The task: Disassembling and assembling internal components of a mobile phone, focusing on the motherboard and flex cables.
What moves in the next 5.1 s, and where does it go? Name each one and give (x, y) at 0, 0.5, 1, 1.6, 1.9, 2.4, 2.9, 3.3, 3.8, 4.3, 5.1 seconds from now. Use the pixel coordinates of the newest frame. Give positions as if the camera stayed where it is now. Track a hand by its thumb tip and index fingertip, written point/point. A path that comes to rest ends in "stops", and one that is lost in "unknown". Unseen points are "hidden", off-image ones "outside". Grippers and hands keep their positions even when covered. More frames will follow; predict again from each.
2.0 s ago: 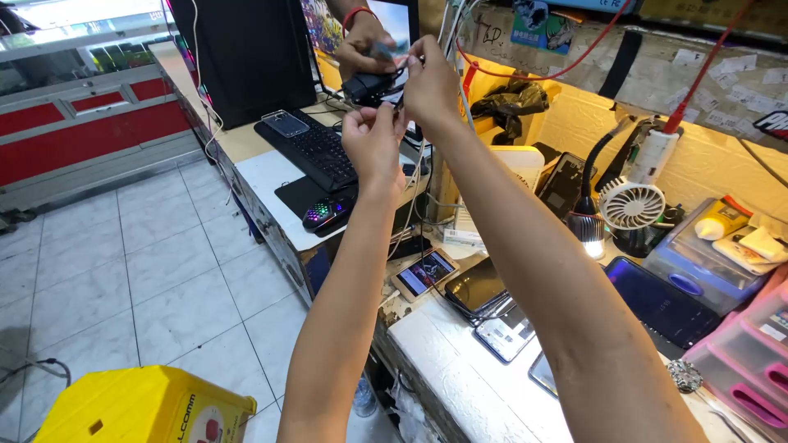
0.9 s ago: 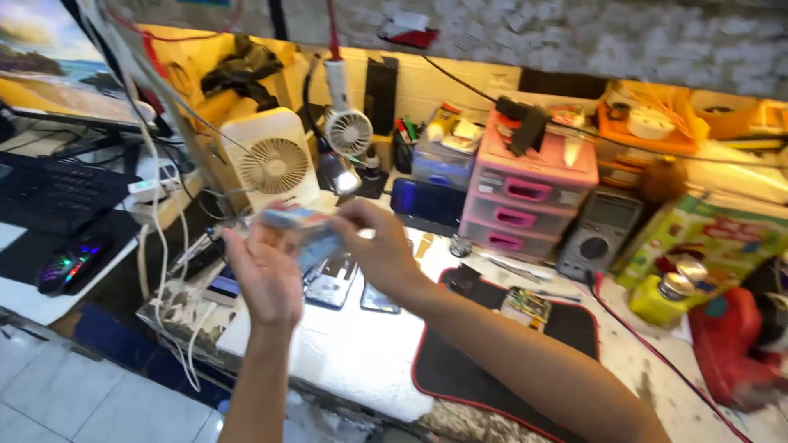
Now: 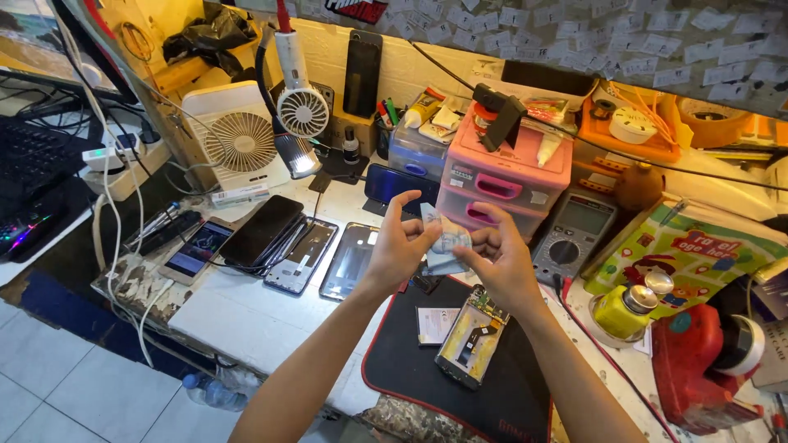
blue banknote: (445, 242) (441, 228) (462, 195) (436, 162) (423, 159) (427, 150) (405, 144) (395, 147) hidden hidden hidden
dark phone with glossy screen: (396, 186) (396, 186) (412, 191) (421, 195) (421, 200) (421, 204) (418, 200) (413, 207) (419, 212) (419, 210) (396, 193)
left hand: (437, 229)/(420, 196) (430, 225)/(434, 226) (384, 153)/(384, 155) (409, 169)/(394, 163) (414, 170)/(397, 167) (427, 189)/(413, 172) (420, 198)/(406, 178) (418, 202)/(407, 181) (415, 203)/(403, 188) (410, 197)/(398, 177) (362, 185)/(373, 181)
right hand: (452, 251)/(477, 204) (448, 226)/(446, 220) (476, 199)/(465, 185) (450, 163)/(443, 150) (437, 159)/(432, 145) (440, 147)/(435, 134) (421, 143)/(415, 133) (401, 164)/(406, 169) (401, 181)/(408, 179) (382, 167)/(401, 171) (411, 183)/(415, 183)

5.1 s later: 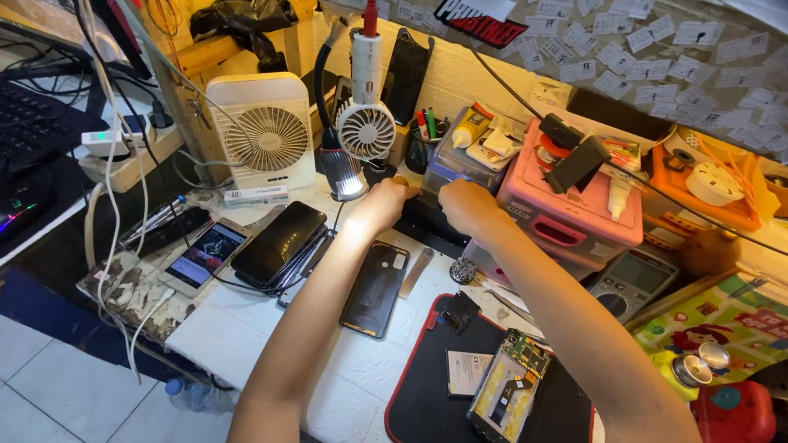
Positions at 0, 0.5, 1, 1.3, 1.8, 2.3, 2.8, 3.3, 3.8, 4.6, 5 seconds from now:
opened phone with exposed green motherboard: (508, 388) (508, 388) (508, 388) (508, 388) (513, 391) (507, 389) (504, 364) (511, 374) (518, 342) (472, 286) (475, 292)
left hand: (392, 202)/(403, 199) (403, 193)/(418, 189) (414, 182)/(425, 166) (422, 231)/(430, 230) (490, 388)/(506, 363) (489, 375)/(491, 358) (498, 356)/(491, 340) (503, 358)/(501, 347) (526, 339)/(523, 317) (484, 285)/(475, 269) (495, 298)/(476, 276)
right hand: (452, 211)/(455, 211) (448, 206)/(450, 209) (471, 217)/(466, 211) (542, 325)/(560, 362) (546, 384)/(546, 397) (522, 408)/(536, 395) (574, 406)/(573, 371) (539, 388)/(531, 367) (556, 352)/(549, 326) (548, 312)/(541, 310) (518, 316)/(522, 313)

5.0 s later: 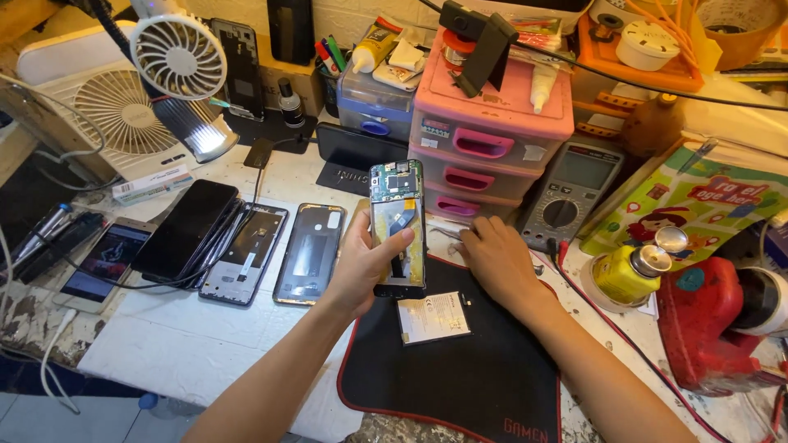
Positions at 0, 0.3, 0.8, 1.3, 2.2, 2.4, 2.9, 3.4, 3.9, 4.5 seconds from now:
opened phone with exposed green motherboard: (398, 229) (400, 232) (404, 233) (403, 230) (407, 235) (406, 235) (404, 234) (405, 231) (407, 233) (416, 240)
metal tweezers: (446, 234) (462, 234) (492, 235) (507, 219) (507, 228) (515, 222) (476, 250) (468, 268) stops
left hand: (410, 230)/(395, 212) (410, 232)/(395, 213) (416, 238)/(395, 218) (414, 235)/(395, 215) (415, 237)/(398, 218) (414, 239)/(397, 218) (422, 245)/(398, 217) (424, 255)/(397, 218) (433, 269)/(399, 216) (440, 274)/(408, 220)
right hand: (462, 244)/(466, 240) (462, 243)/(462, 234) (481, 236)/(480, 225) (509, 218)/(511, 213) (508, 223)/(497, 225) (520, 219)/(507, 212) (479, 256)/(468, 251) (434, 283)/(429, 257) (439, 287)/(439, 267) (443, 278)/(441, 273)

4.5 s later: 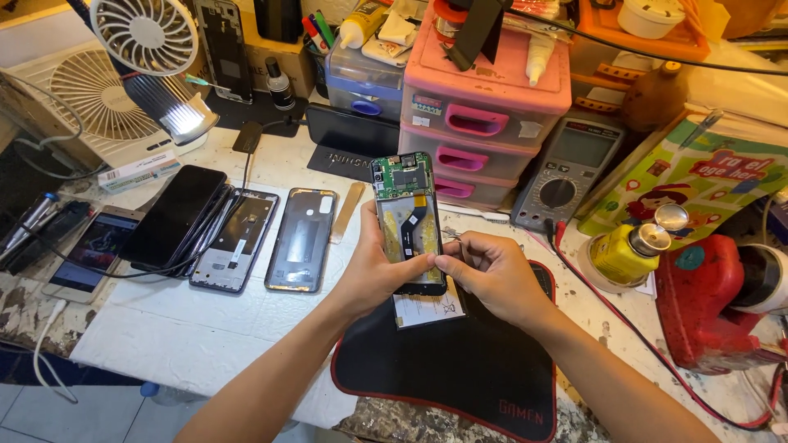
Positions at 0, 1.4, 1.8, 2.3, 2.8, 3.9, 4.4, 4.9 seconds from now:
opened phone with exposed green motherboard: (409, 224) (417, 234) (423, 239) (423, 241) (434, 241) (429, 245) (427, 249) (416, 243)
metal tweezers: (463, 250) (474, 251) (473, 247) (480, 245) (472, 244) (474, 244) (467, 248) (461, 253)
left hand: (434, 259)/(401, 203) (438, 269)/(408, 207) (442, 274)/(412, 212) (447, 281)/(417, 217) (445, 284)/(413, 216) (445, 268)/(413, 216) (446, 265)/(416, 217) (436, 255)/(410, 214)
right hand: (438, 262)/(436, 257) (455, 246)/(442, 257) (449, 241)/(443, 251) (456, 242)/(449, 248) (444, 245)/(453, 261) (448, 235)/(453, 268) (458, 236)/(449, 265) (438, 264)/(428, 244)

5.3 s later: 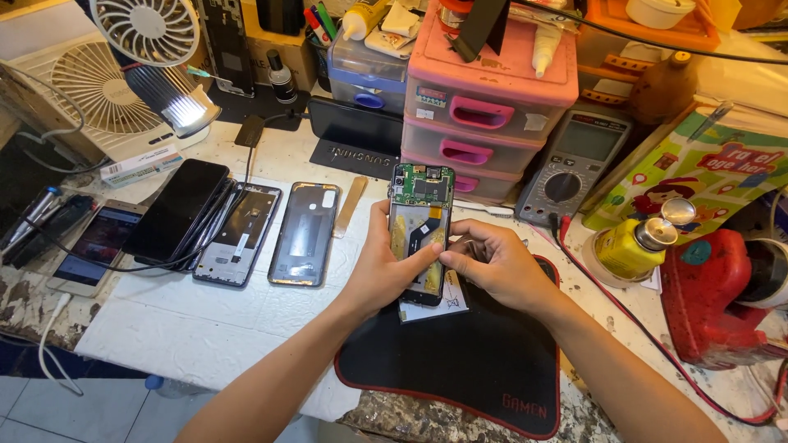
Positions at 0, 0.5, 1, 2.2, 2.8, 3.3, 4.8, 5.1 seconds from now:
opened phone with exposed green motherboard: (420, 234) (421, 235) (425, 237) (437, 243) (436, 244) (438, 242) (415, 228) (412, 230)
metal tweezers: (465, 245) (473, 244) (474, 247) (495, 241) (492, 242) (489, 243) (466, 245) (469, 241)
left hand: (439, 247)/(411, 204) (440, 249)/(414, 207) (447, 258)/(418, 207) (458, 280)/(421, 212) (457, 283)/(426, 212) (454, 280)/(418, 211) (434, 259)/(394, 202) (438, 259)/(392, 204)
right hand: (440, 257)/(431, 233) (447, 252)/(435, 236) (453, 249)/(446, 248) (462, 227)/(458, 260) (467, 220)/(456, 253) (460, 231)/(459, 261) (441, 244)/(440, 245) (446, 244)/(440, 247)

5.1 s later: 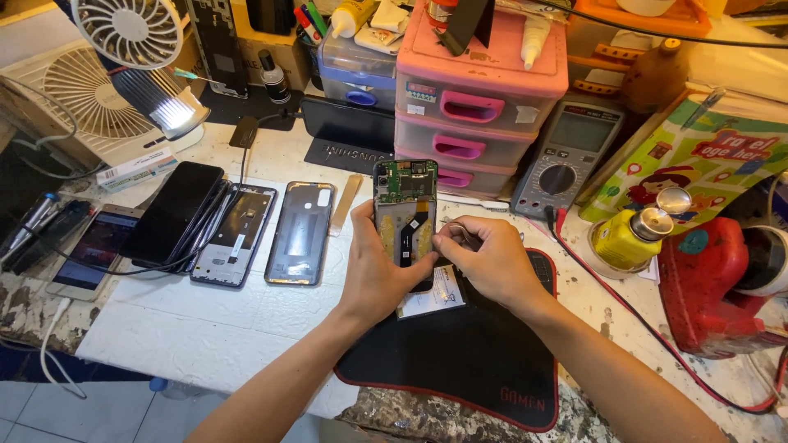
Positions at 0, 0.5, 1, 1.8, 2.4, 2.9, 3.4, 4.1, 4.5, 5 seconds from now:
opened phone with exposed green motherboard: (405, 225) (410, 230) (417, 235) (424, 237) (423, 239) (423, 241) (412, 227) (420, 230) (414, 226) (414, 225)
metal tweezers: (463, 235) (460, 233) (464, 232) (471, 242) (462, 244) (464, 248) (471, 236) (483, 238) (476, 251) (474, 260)
left hand: (431, 254)/(385, 200) (434, 260)/(391, 204) (442, 269)/(404, 206) (447, 280)/(419, 214) (443, 285)/(417, 218) (441, 283)/(424, 220) (440, 260)/(405, 206) (448, 269)/(412, 195) (440, 259)/(409, 190) (441, 264)/(408, 187)
right hand: (440, 238)/(434, 242) (440, 242)/(439, 242) (437, 244)/(442, 250) (442, 241)/(449, 256) (422, 254)/(434, 253) (445, 266)/(437, 253) (445, 246)/(438, 230) (452, 224)/(449, 245) (438, 250)/(434, 239) (438, 256)/(434, 237)

